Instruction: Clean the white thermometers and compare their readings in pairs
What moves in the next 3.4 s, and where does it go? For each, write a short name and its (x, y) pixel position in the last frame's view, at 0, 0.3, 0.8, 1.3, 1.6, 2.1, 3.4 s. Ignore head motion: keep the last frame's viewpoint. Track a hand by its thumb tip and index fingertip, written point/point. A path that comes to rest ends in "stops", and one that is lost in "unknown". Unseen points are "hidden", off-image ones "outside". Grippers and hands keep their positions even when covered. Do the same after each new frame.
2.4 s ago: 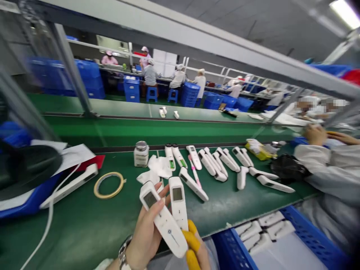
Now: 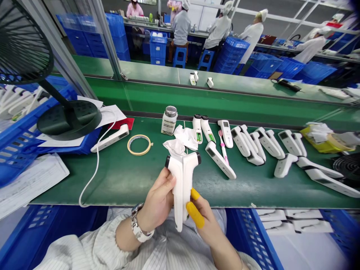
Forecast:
white infrared thermometer: (177, 189) (178, 192) (172, 193) (173, 192) (174, 192) (167, 192) (300, 228)
white infrared thermometer: (188, 184) (189, 184) (188, 188) (187, 187) (189, 188) (197, 189) (321, 234)
left hand: (177, 174)/(180, 164) (181, 177)/(181, 169) (181, 177)/(175, 167) (176, 174)/(176, 164) (178, 178)/(175, 165) (169, 170)/(167, 155) (198, 207)/(217, 202)
right hand: (185, 202)/(178, 195) (185, 202)/(180, 196) (183, 206)/(182, 195) (185, 205)/(181, 192) (185, 203)/(181, 188) (197, 200)/(190, 198) (305, 220)/(291, 214)

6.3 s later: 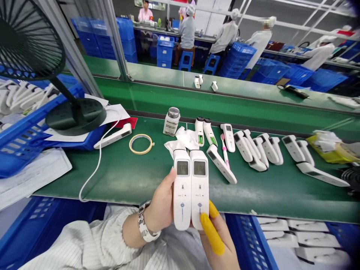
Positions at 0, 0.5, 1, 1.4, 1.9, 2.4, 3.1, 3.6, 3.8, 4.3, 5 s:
white infrared thermometer: (182, 190) (180, 191) (181, 188) (179, 190) (178, 191) (178, 191) (177, 190) (163, 179) (153, 174) (158, 175) (147, 172)
white infrared thermometer: (200, 189) (192, 190) (197, 190) (195, 190) (196, 190) (195, 190) (193, 188) (179, 177) (165, 171) (169, 170) (158, 167)
crumpled white tissue: (187, 139) (187, 139) (187, 139) (187, 139) (187, 139) (187, 139) (187, 139) (187, 139) (185, 136) (181, 159) (204, 151)
left hand: (176, 165)/(200, 173) (170, 168)/(194, 175) (184, 178)/(187, 167) (193, 188)/(187, 174) (192, 190)/(187, 175) (192, 194)/(187, 176) (190, 190)/(185, 174) (176, 175)/(170, 164) (164, 169)/(157, 159) (169, 168)/(163, 159) (156, 163)/(150, 157)
right hand: (203, 215)/(201, 199) (196, 216)/(196, 201) (195, 200)/(190, 195) (206, 192)/(203, 209) (203, 198)/(201, 211) (206, 199)/(197, 200) (204, 196)/(198, 205) (194, 153)/(193, 145) (187, 144)/(184, 138) (179, 167)/(177, 164) (176, 152)/(176, 152)

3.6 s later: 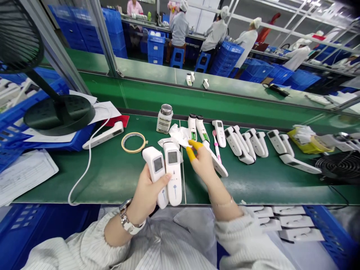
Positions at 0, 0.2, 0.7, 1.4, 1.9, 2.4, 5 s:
white infrared thermometer: (157, 177) (145, 173) (150, 171) (138, 169) (144, 173) (143, 172) (132, 169)
white infrared thermometer: (173, 173) (161, 168) (165, 169) (154, 166) (158, 170) (156, 169) (144, 166)
crumpled white tissue: (180, 136) (178, 133) (174, 156) (196, 147) stops
crumpled white tissue: (165, 143) (165, 143) (165, 143) (168, 148) (172, 155) (173, 182) hidden
left hand: (171, 172)/(164, 162) (158, 166)/(151, 157) (163, 165)/(157, 156) (150, 161)/(143, 155) (155, 165)/(149, 156) (155, 166)/(148, 159) (144, 162)/(138, 152)
right hand: (188, 150)/(187, 142) (180, 141)/(178, 135) (173, 164)/(171, 161) (170, 149)/(169, 149) (171, 161)/(168, 155) (169, 179)/(163, 178) unknown

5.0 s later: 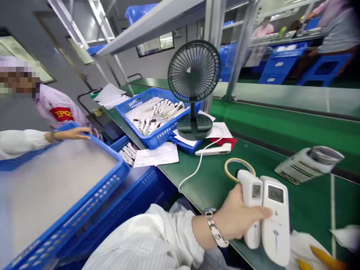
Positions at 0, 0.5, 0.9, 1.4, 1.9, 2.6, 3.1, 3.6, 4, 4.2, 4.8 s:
white infrared thermometer: (253, 208) (252, 207) (258, 210) (268, 219) (279, 225) (284, 229) (289, 236) (283, 240) (264, 225) (259, 226) (247, 225)
white infrared thermometer: (276, 219) (275, 219) (283, 224) (299, 233) (296, 232) (307, 240) (312, 245) (309, 252) (283, 236) (279, 239) (259, 236)
crumpled white tissue: hidden hidden hidden outside outside outside outside outside (327, 249) outside (280, 218)
left hand: (286, 217)/(262, 193) (286, 220)/(263, 193) (288, 216)/(266, 194) (296, 220)/(281, 204) (284, 214)/(277, 193) (295, 225)/(292, 204) (300, 231)/(291, 201) (292, 234)/(284, 193) (274, 216)/(269, 188) (273, 216)/(278, 197) (255, 210)/(266, 208)

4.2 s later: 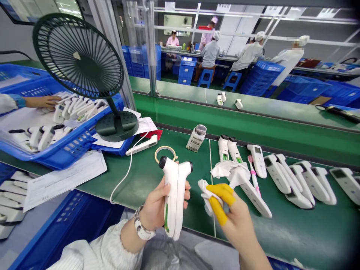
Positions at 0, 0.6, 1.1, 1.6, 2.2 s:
white infrared thermometer: (170, 197) (169, 198) (161, 192) (159, 194) (160, 196)
white infrared thermometer: (181, 198) (176, 201) (170, 192) stops
crumpled white tissue: (208, 195) (183, 181) (200, 130) (203, 135) (199, 159)
left hand: (174, 184)/(181, 167) (172, 183)/(179, 177) (164, 181)/(178, 179) (164, 187)/(177, 180) (165, 186)/(179, 186)
right hand: (209, 197)/(203, 190) (183, 193)/(176, 188) (204, 132)/(205, 133) (203, 131)/(204, 134) (199, 154)/(194, 150)

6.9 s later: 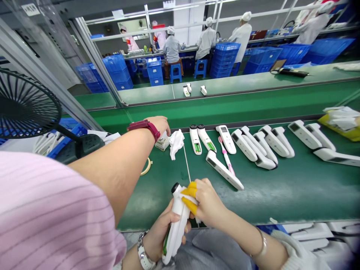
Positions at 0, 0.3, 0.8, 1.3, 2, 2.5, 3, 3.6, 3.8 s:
white infrared thermometer: hidden (174, 224) (174, 222) (175, 223) (176, 220) (176, 223) (169, 214) (162, 205) (156, 205)
white infrared thermometer: hidden (181, 227) (183, 224) (183, 226) (184, 224) (184, 227) (178, 216) (171, 204) (166, 202)
crumpled white tissue: (188, 198) (189, 206) (188, 195) (191, 198) (188, 199) (192, 200) (229, 200) (202, 185) (200, 184)
right hand: (186, 198)/(188, 204) (186, 200)/(188, 207) (186, 197)/(187, 201) (190, 199)/(194, 205) (188, 199)/(190, 206) (190, 203)/(194, 211) (238, 174)/(233, 188) (213, 185)/(210, 177) (205, 195)/(204, 188)

